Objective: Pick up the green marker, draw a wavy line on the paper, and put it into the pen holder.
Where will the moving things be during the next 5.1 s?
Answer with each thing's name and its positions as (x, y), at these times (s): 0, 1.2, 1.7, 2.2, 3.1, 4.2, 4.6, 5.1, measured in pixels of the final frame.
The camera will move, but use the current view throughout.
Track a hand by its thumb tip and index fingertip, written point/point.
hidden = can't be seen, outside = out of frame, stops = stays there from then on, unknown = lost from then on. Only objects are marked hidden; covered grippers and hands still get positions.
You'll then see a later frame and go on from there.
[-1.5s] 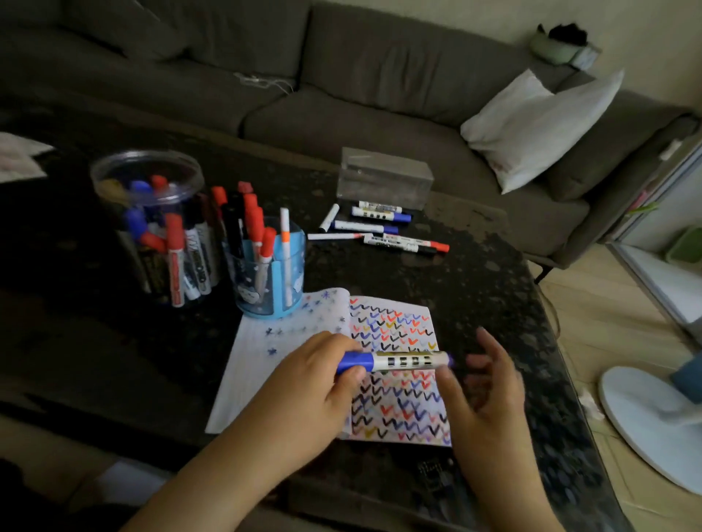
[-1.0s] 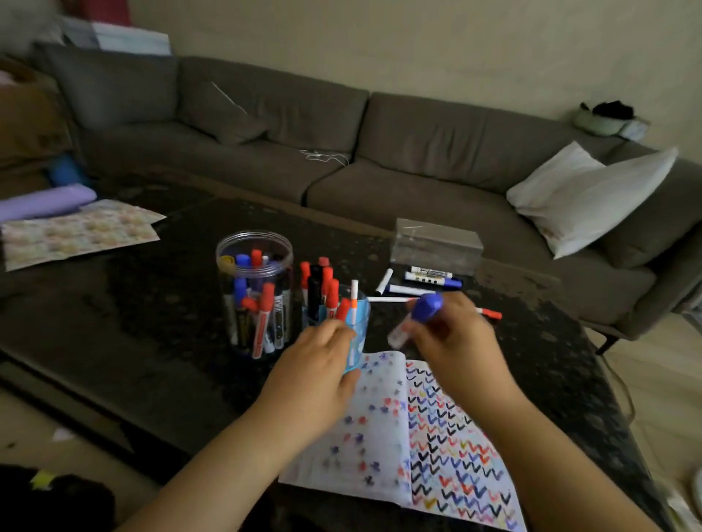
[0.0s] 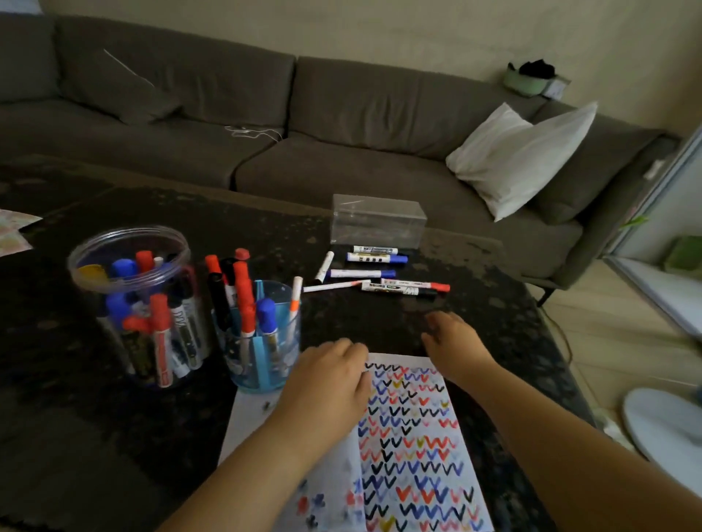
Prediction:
black-capped whiteboard marker: (399, 290) (454, 322) (468, 503) (444, 499) (514, 502) (463, 480) (448, 477) (501, 472)
left hand: (378, 356)/(378, 342) (398, 362)/(404, 343) (437, 405)/(448, 414) (423, 418)/(451, 429) (403, 419)/(400, 407) (387, 440)/(375, 408) (387, 453)/(381, 412) (431, 528)/(415, 461)
right hand: (421, 331)/(423, 311) (461, 318)/(462, 306) (459, 438)/(427, 467) (435, 430)/(411, 463) (492, 444)/(473, 435) (434, 479)/(449, 445) (430, 477)/(439, 430) (467, 446)/(467, 430)

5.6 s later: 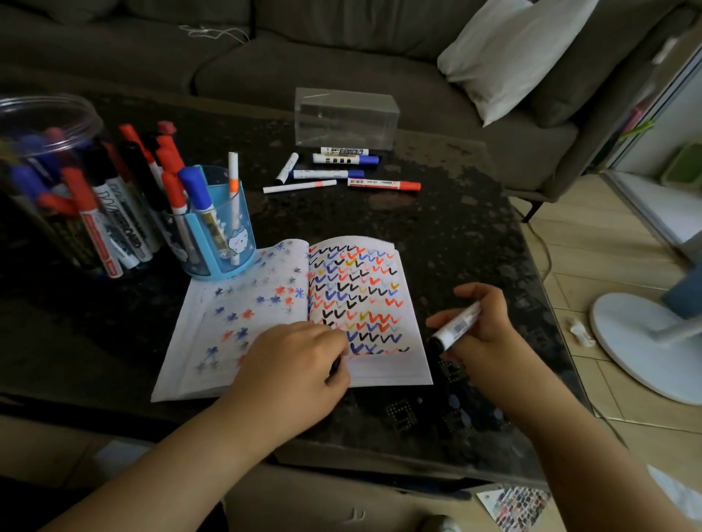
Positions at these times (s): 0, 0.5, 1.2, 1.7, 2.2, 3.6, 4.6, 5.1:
black-capped whiteboard marker: (456, 327) (451, 314) (288, 327) (275, 320) (265, 324) (352, 221) (362, 227) (416, 227)
blue pen holder: (212, 233) (212, 233) (212, 233) (214, 220) (201, 180) (209, 228) stops
left hand: (346, 359)/(341, 370) (327, 341)/(326, 360) (164, 275)/(155, 261) (200, 222)/(189, 210) (178, 172)/(169, 148) (324, 268)/(336, 252) (321, 267)/(334, 246) (280, 213)/(288, 250)
right hand: (442, 335)/(447, 295) (425, 287)/(434, 298) (263, 307)/(255, 306) (250, 304)/(237, 294) (238, 314)/(221, 305) (315, 221)/(313, 227) (330, 225)/(338, 239) (363, 210)/(357, 230)

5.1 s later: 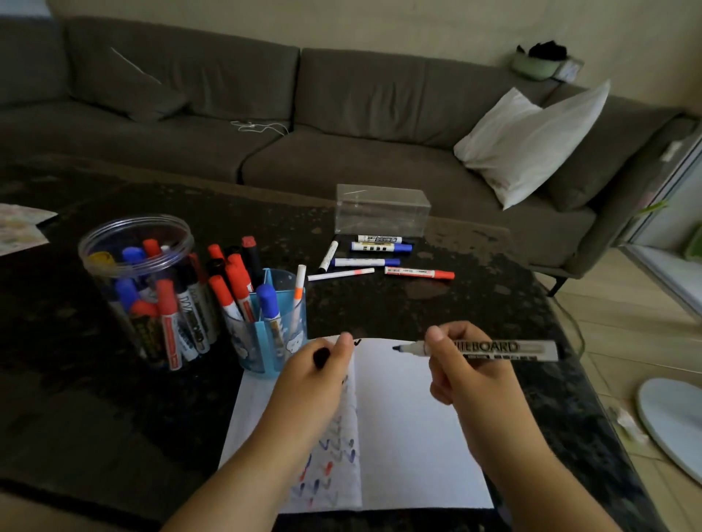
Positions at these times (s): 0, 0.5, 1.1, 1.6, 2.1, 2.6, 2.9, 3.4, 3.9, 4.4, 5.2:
black-capped whiteboard marker: (478, 350) (484, 390) (488, 391) (472, 384) (468, 393) (456, 393) (366, 366) (342, 295) (299, 243) (267, 312) (267, 312)
left hand: (345, 326)/(349, 359) (357, 346)/(367, 375) (363, 359)/(383, 379) (396, 400)/(422, 399) (409, 407)/(421, 441) (403, 408)/(406, 433) (348, 367)/(343, 380) (296, 340)/(287, 321) (288, 349)/(279, 326) (317, 332)/(316, 321) (401, 317)/(399, 303)
right hand: (425, 330)/(419, 347) (431, 363)/(441, 393) (440, 371)/(446, 398) (431, 369)/(435, 393) (455, 367)/(465, 405) (445, 371)/(450, 401) (404, 379)/(402, 385) (334, 285)/(332, 281) (301, 224)/(304, 210) (334, 318)/(332, 300) (435, 284)/(435, 262)

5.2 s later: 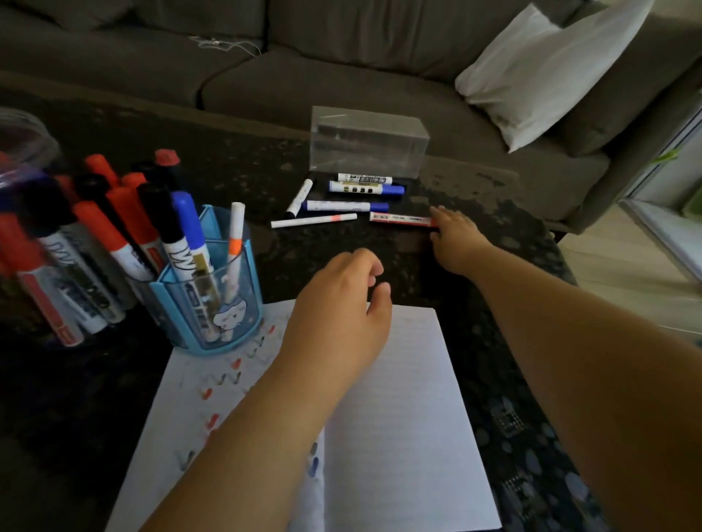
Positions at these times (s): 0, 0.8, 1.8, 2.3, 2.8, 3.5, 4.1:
red-capped white marker: (415, 222) (491, 389) (397, 366) (406, 444) (431, 391) (398, 281) (389, 289)
left hand: (389, 275)/(387, 256) (437, 312)/(454, 321) (387, 319)/(414, 343) (355, 303)/(384, 321) (325, 348)/(325, 347) (340, 343)/(337, 324) (337, 335)/(331, 312)
right hand: (432, 235)/(433, 208) (471, 334)/(432, 344) (392, 361)/(374, 395) (382, 394)/(364, 444) (423, 338)/(395, 316) (347, 271)/(349, 282) (351, 279)/(360, 299)

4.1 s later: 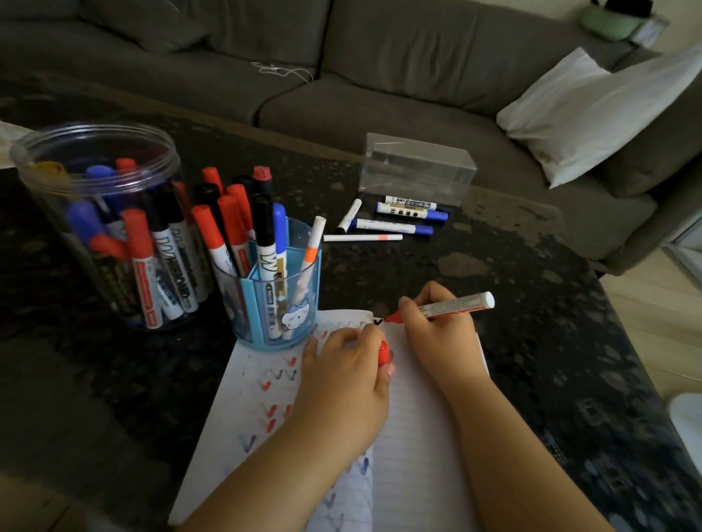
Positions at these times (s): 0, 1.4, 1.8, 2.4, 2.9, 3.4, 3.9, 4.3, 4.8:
red-capped white marker: (439, 308) (564, 374) (527, 368) (535, 365) (361, 330) (330, 204) (289, 270) stops
left hand: (388, 347)/(383, 324) (398, 321)/(416, 329) (438, 351)/(458, 360) (480, 371)/(480, 404) (379, 316)/(370, 329) (268, 291)/(279, 257) (323, 296)/(323, 288) (414, 288)/(409, 274) (403, 279)/(399, 264)
right hand: (401, 296)/(410, 315) (518, 323)/(519, 362) (489, 331)/(503, 382) (490, 334)/(516, 387) (360, 364)/(340, 320) (310, 196)/(320, 154) (345, 247)/(351, 205) (431, 276)/(424, 255) (385, 242)/(385, 235)

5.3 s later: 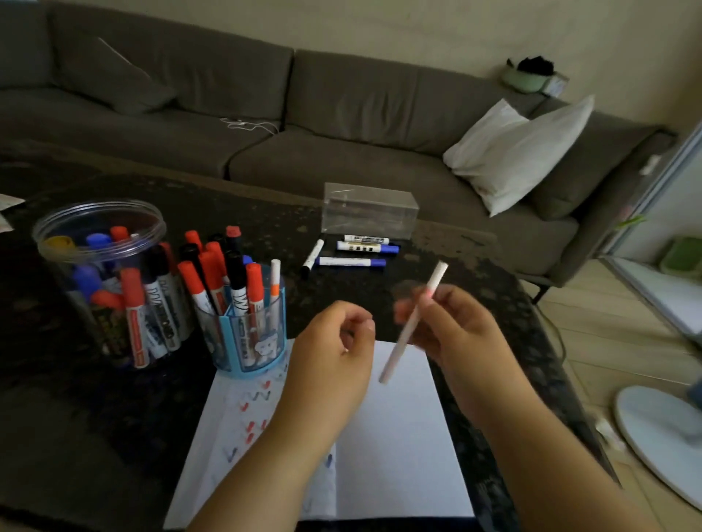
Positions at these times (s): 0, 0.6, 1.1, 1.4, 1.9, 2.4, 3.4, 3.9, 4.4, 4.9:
thin white pen with pink band: (412, 322) (402, 441) (385, 410) (401, 412) (406, 329) (392, 326) (413, 321) (410, 320) (417, 356) (422, 361)
left hand: (370, 314)/(379, 312) (381, 353)/(414, 372) (319, 335)/(330, 329) (327, 354)/(329, 371) (359, 351)/(361, 346) (348, 376)/(353, 378) (343, 347)/(347, 351) (334, 349)/(342, 346) (343, 365)/(357, 362) (346, 364)/(360, 365)
right hand: (416, 296)/(403, 292) (380, 370)/(380, 402) (371, 387)/(353, 400) (391, 367)/(389, 337) (390, 304)/(363, 326) (360, 321)/(369, 337) (387, 309)/(385, 325) (384, 319)/(369, 327) (383, 347)/(373, 362) (389, 352)/(379, 368)

